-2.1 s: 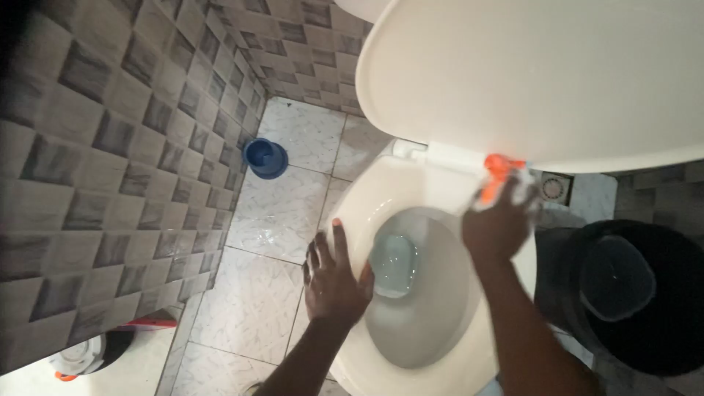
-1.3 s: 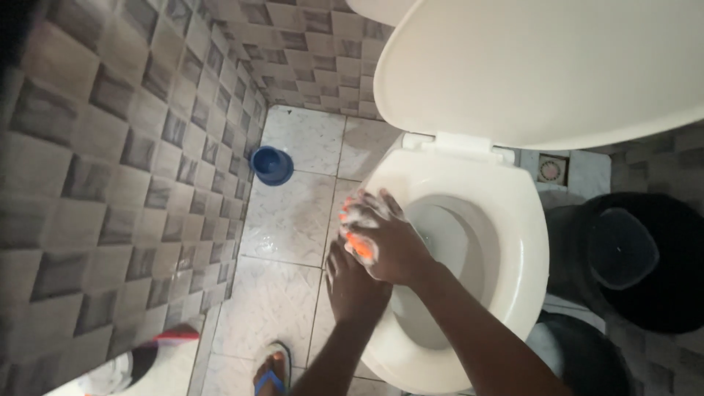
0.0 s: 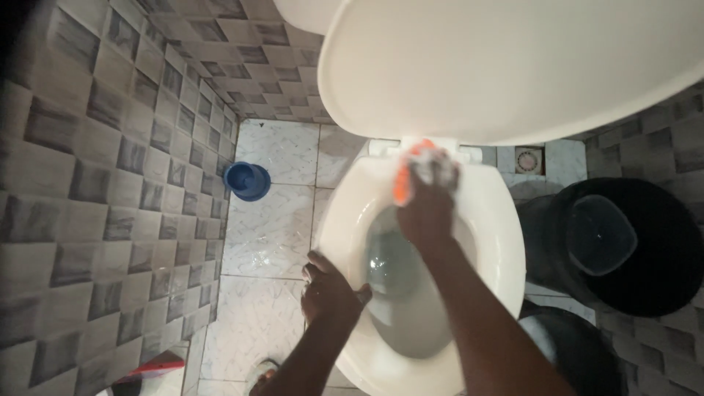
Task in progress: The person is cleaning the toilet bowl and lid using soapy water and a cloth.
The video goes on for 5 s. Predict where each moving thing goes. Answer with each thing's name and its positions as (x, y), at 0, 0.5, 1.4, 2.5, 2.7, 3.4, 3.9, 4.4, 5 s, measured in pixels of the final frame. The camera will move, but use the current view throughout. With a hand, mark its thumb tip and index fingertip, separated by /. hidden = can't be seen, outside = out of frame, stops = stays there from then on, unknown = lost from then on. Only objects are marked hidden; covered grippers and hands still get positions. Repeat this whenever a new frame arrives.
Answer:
orange cleaning cloth: (416, 171) (490, 177) (417, 369) (412, 178) (481, 221) (441, 162) (365, 163) (483, 288) (383, 378)
left hand: (368, 288)/(303, 253) (371, 290)/(306, 254) (365, 278)/(304, 253) (367, 257)/(318, 212) (369, 262)/(320, 219) (368, 260)/(320, 220) (370, 258)/(321, 218) stops
right hand: (406, 198)/(412, 159) (466, 172)/(499, 158) (412, 361)/(422, 338) (408, 205)/(404, 168) (466, 234)/(475, 199) (426, 185)/(439, 146) (350, 199)/(365, 150) (471, 316)/(473, 265) (375, 374)/(381, 352)

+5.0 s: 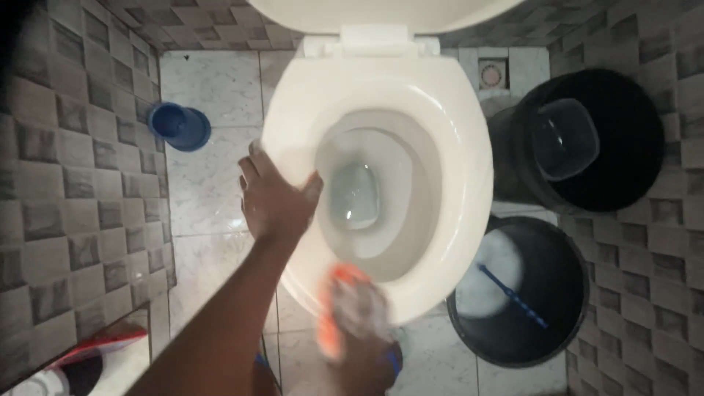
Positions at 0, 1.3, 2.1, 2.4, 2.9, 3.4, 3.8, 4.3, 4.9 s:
orange cleaning cloth: (342, 306) (436, 107) (322, 81) (270, 120) (302, 315) (367, 69) (371, 279) (391, 286) (319, 245)
left hand: (318, 179)/(252, 143) (314, 181)/(250, 145) (313, 189)/(252, 155) (272, 205)/(249, 178) (229, 213)/(227, 208) (280, 231)/(256, 167) (291, 243)/(269, 179) (292, 250)/(287, 189) (277, 252)/(288, 202)
right hand: (334, 303)/(336, 280) (415, 150)/(440, 86) (323, 104)/(312, 56) (266, 140)/(253, 118) (310, 327)/(295, 311) (351, 92)/(366, 51) (358, 283)/(372, 247) (381, 317)/(377, 274) (311, 254)/(339, 234)

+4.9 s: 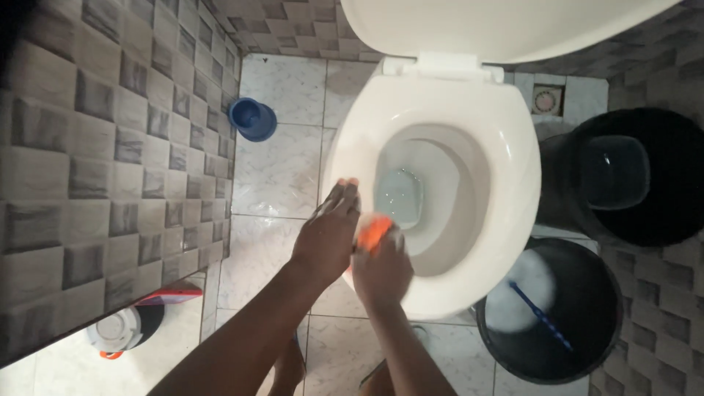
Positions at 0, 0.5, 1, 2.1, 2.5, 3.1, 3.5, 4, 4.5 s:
orange cleaning cloth: (373, 234) (539, 215) (378, 313) (393, 290) (514, 168) (434, 82) (489, 207) (388, 274) (494, 200)
left hand: (338, 234)/(354, 191) (348, 246)/(352, 193) (349, 245)/(354, 194) (356, 201)/(343, 158) (372, 194)/(347, 148) (379, 184)/(328, 137) (378, 183)/(327, 141) (376, 180)/(322, 135) (378, 187)/(327, 133)
right hand: (366, 241)/(392, 227) (526, 220)/(533, 210) (381, 308)/(368, 305) (391, 305)/(395, 277) (503, 182)/(535, 157) (422, 105)/(447, 67) (480, 222)/(501, 188) (386, 290)/(402, 253) (480, 218)/(505, 183)

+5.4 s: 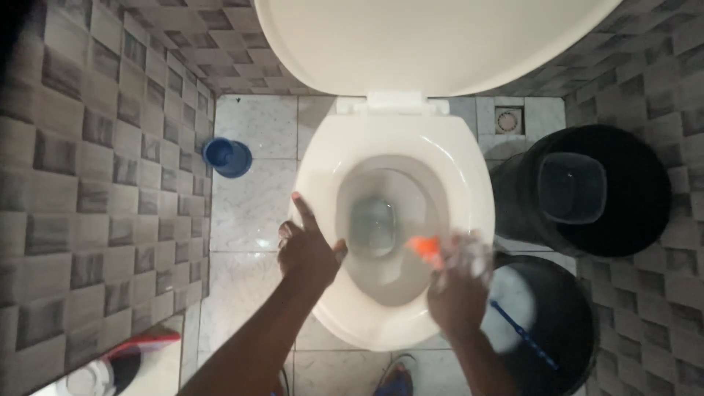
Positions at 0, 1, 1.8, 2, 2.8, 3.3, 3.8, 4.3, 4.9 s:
orange cleaning cloth: (433, 252) (372, 129) (304, 193) (387, 170) hidden outside outside hidden outside
cream toilet seat: (393, 229) (393, 229) (387, 228) (396, 213) outside outside outside outside outside
left hand: (344, 245)/(290, 196) (335, 243)/(281, 202) (347, 298)/(316, 247) (349, 346)/(365, 299) unknown
right hand: (432, 275)/(438, 247) (389, 148)/(395, 122) (321, 205)/(314, 182) (383, 183)/(402, 136) unknown

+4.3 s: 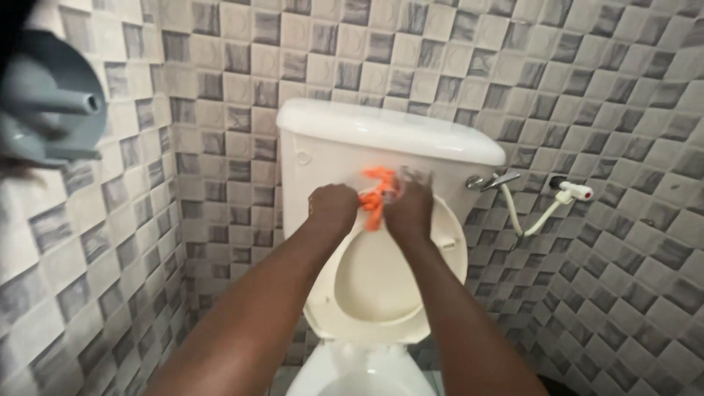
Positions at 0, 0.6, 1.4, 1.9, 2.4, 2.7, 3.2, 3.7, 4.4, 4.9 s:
orange cleaning cloth: (380, 195) (439, 224) (419, 234) (430, 235) (435, 241) (441, 240) (455, 266) (456, 274) (432, 222) (398, 210)
cream toilet seat: (385, 264) (380, 269) (378, 276) (376, 271) (377, 270) (384, 264) (379, 267) (383, 269) (376, 278) (372, 270)
left hand: (339, 213)/(345, 210) (333, 220)/(336, 219) (335, 225)/(338, 222) (331, 224)/(334, 221) (330, 224)/(335, 220) (330, 218)/(336, 218) (332, 212)/(336, 209) (331, 220)/(335, 215) (333, 219)/(337, 218) (324, 219)/(327, 215)
right hand: (393, 188)/(410, 170) (438, 237)/(452, 224) (425, 245)/(425, 228) (428, 242)/(440, 234) (435, 253)/(444, 240) (438, 254)/(451, 240) (448, 272)/(457, 265) (450, 283)/(454, 279) (442, 214)/(448, 213) (398, 205)/(402, 204)

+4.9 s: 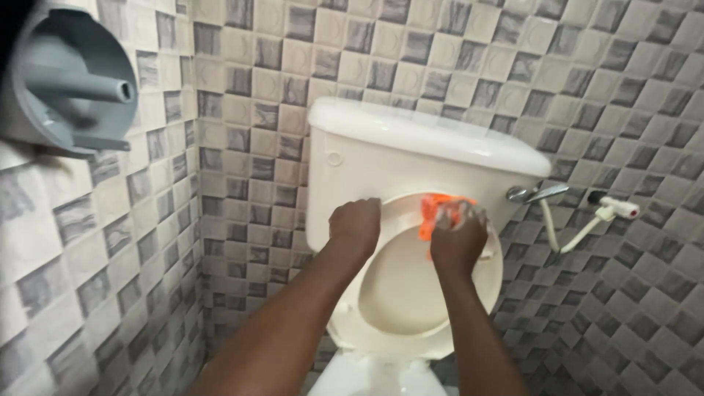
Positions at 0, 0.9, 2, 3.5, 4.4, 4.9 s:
orange cleaning cloth: (442, 216) (368, 217) (382, 290) (380, 238) (395, 336) (450, 340)
cream toilet seat: (412, 276) (416, 273) (416, 273) (429, 283) (427, 280) (437, 265)
left hand: (363, 218)/(366, 214) (365, 204)/(397, 225) (381, 289)/(381, 258) (350, 261)/(372, 243) (342, 279)/(361, 236) (336, 272)/(333, 267)
right hand: (444, 211)/(447, 210) (376, 224)/(389, 210) (414, 269)/(370, 265) (367, 277)/(359, 265) (372, 361)/(386, 334) (399, 358)/(406, 330)

